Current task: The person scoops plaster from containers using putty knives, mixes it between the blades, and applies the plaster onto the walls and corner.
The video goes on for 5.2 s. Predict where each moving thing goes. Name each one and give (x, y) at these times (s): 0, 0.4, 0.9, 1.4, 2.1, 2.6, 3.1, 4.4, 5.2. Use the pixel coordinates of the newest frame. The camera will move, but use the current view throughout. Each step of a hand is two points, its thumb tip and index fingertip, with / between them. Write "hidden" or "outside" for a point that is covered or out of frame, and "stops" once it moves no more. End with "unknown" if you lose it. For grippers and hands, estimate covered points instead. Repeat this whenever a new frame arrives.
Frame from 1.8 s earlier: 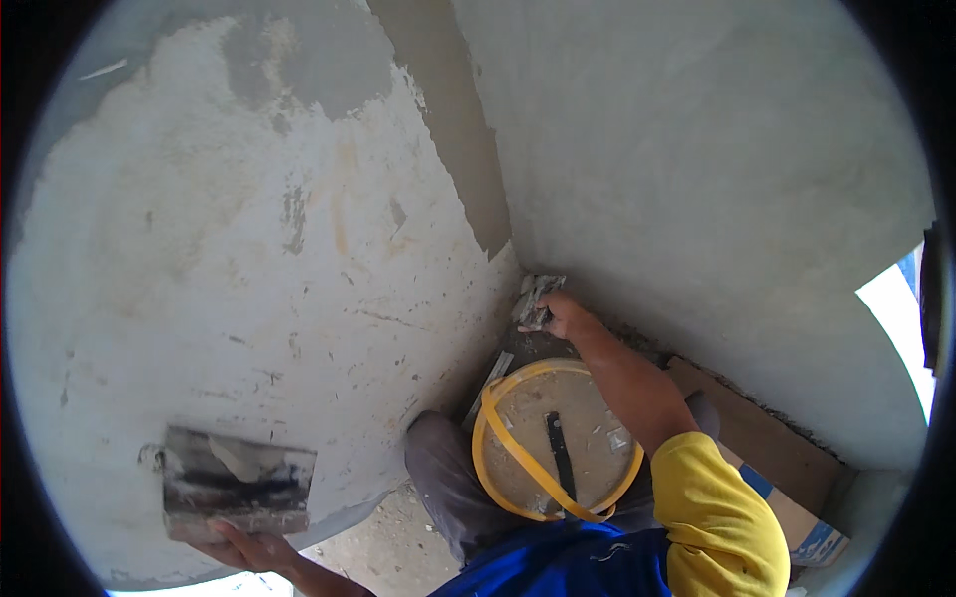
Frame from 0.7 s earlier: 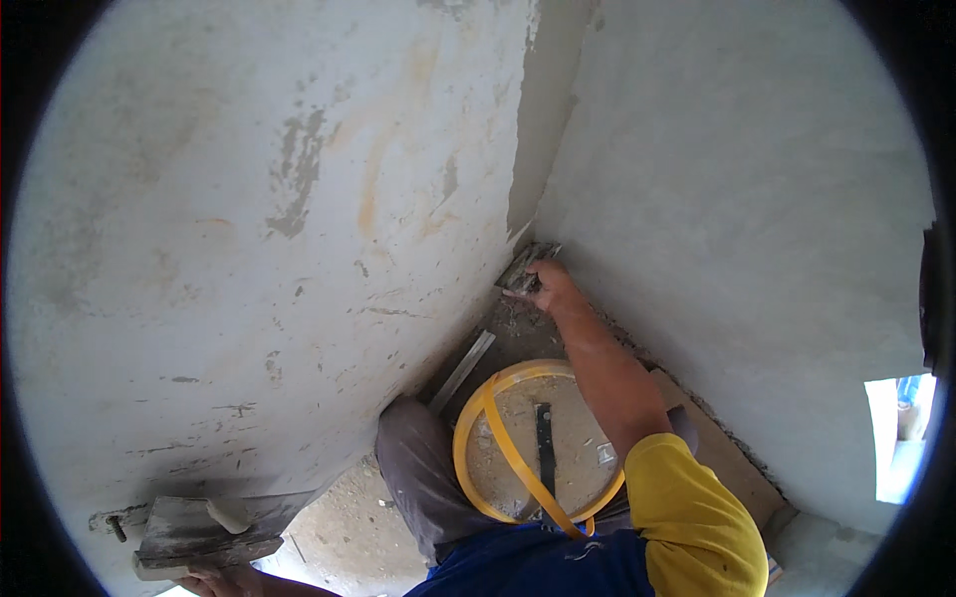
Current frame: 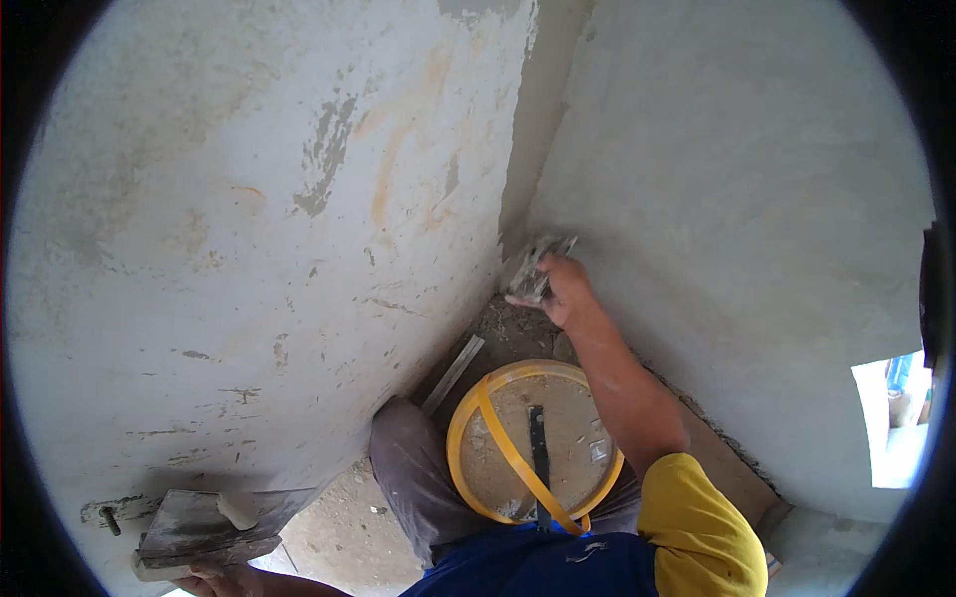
wide putty knife with wooden grip: (214, 530) (217, 530) (222, 531) (227, 532) (452, 488) (440, 422) (470, 399) (195, 484) hidden
small putty knife with white grip: (538, 266) (527, 249) (520, 271) (523, 226) (511, 462) (625, 389) (591, 408) (495, 246) (498, 257)
right hand: (537, 251)/(530, 241) (522, 238)/(520, 233) (523, 261)/(517, 255) (527, 204)/(522, 204) (540, 458)/(514, 453) (607, 412)/(627, 368) (595, 426)/(580, 432) (505, 260)/(499, 238) (507, 264)/(503, 240)

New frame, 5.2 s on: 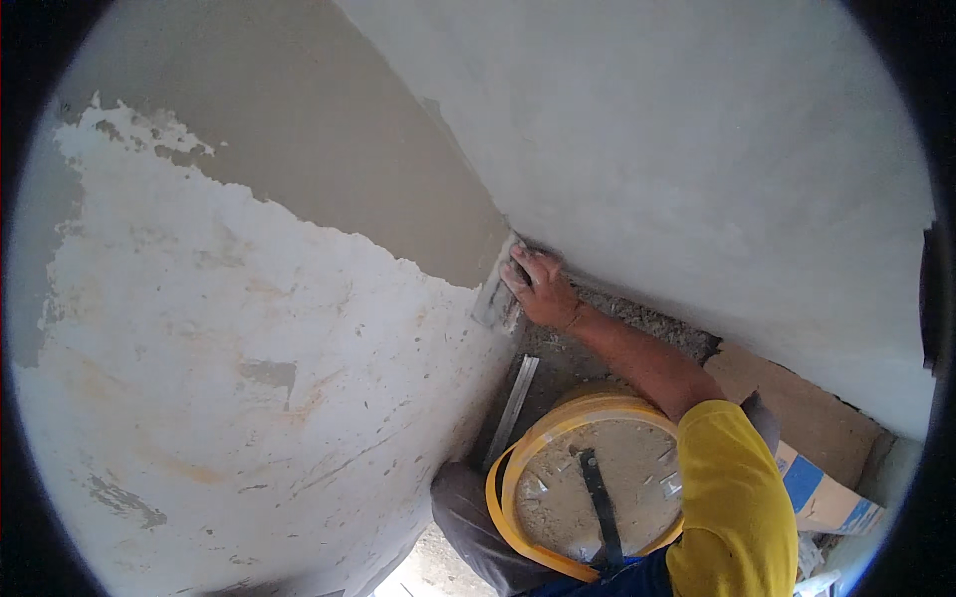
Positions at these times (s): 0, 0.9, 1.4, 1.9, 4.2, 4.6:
wide putty knife with wooden grip: hidden outside outside outside (478, 579) outside
small putty knife with white grip: (502, 284) (533, 289) (495, 232) (547, 303) (598, 545) (628, 506)
left hand: (212, 595)/(184, 581) outside outside outside (405, 565)/(435, 529) outside
right hand: (517, 285)/(498, 264) (525, 282)/(522, 282) (468, 219)/(472, 211) (551, 293)/(540, 280) (634, 551)/(589, 569) (648, 525)/(640, 489)

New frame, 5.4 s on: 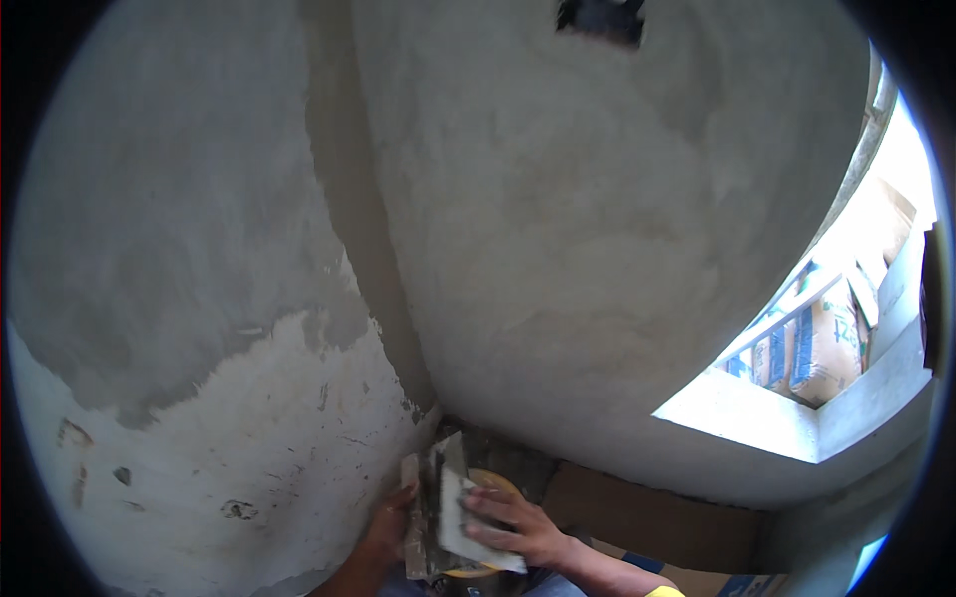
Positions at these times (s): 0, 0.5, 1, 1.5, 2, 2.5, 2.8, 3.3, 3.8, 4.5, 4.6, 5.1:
wide putty knife with wooden grip: (426, 507) (340, 491) outside (325, 592) (261, 587) (263, 581) (246, 595) outside outside hidden hidden hidden
small putty knife with white grip: (472, 510) (573, 558) (590, 568) (833, 281) (727, 145) (732, 92) (692, 275) (859, 123) outside (479, 581) outside hidden
left hand: (409, 478)/(426, 475) (265, 448)/(297, 408) outside/(151, 526) outside/(305, 592) outside/(226, 566) outside/(230, 563) outside/(216, 577) (250, 596)/(289, 585) outside/(282, 588) unknown
right hand: (490, 534)/(479, 515) (607, 532)/(569, 504) (619, 565)/(600, 532) (888, 322)/(818, 282) (716, 156)/(712, 83) (727, 112)/(718, 46) (679, 285)/(677, 223) (827, 172)/(782, 5) outside (487, 588)/(466, 555) outside/(361, 586) unknown

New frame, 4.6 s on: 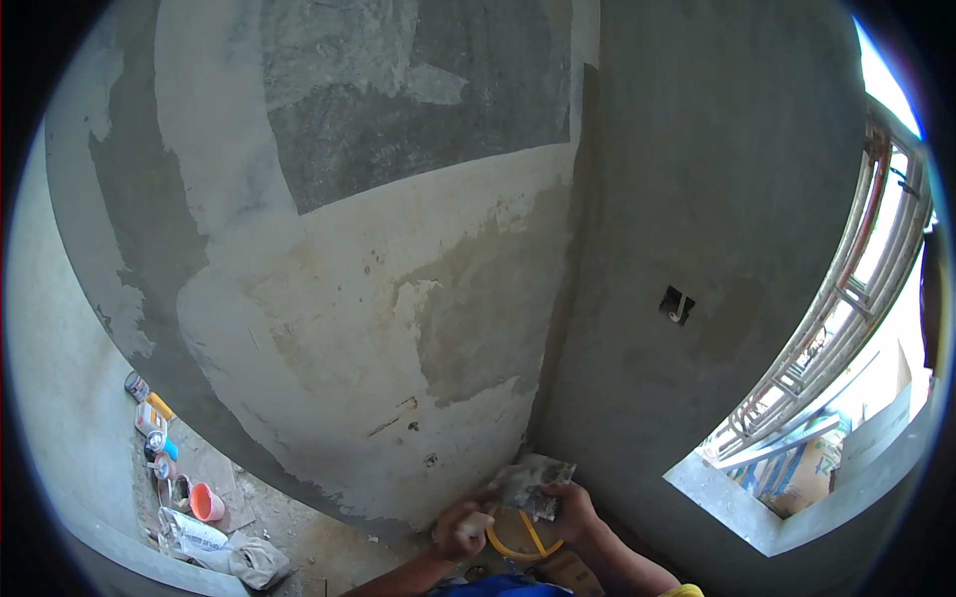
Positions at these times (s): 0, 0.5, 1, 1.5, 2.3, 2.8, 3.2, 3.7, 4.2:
wide putty knife with wooden grip: (476, 519) (307, 481) (270, 474) (275, 476) (325, 502) (426, 511) (469, 517) (464, 522) (442, 509)
small putty knife with white grip: (532, 485) (566, 49) (495, 114) (503, 94) (488, 429) (507, 486) (513, 484) (493, 515) (534, 511)
left hand: (478, 508)/(474, 497) (287, 487)/(270, 477) (239, 477)/(221, 462) (238, 475)/(225, 463) (280, 504)/(286, 480) (386, 497)/(394, 478) (465, 532)/(470, 514) (424, 496)/(443, 495) (392, 492)/(401, 483)
right hand: (549, 487)/(539, 475) (587, 68)/(582, 55) (533, 116)/(507, 81) (542, 108)/(511, 73) (489, 437)/(471, 408) (516, 489)/(498, 472) (523, 483)/(513, 480) (508, 515)/(491, 505) (536, 494)/(518, 495)

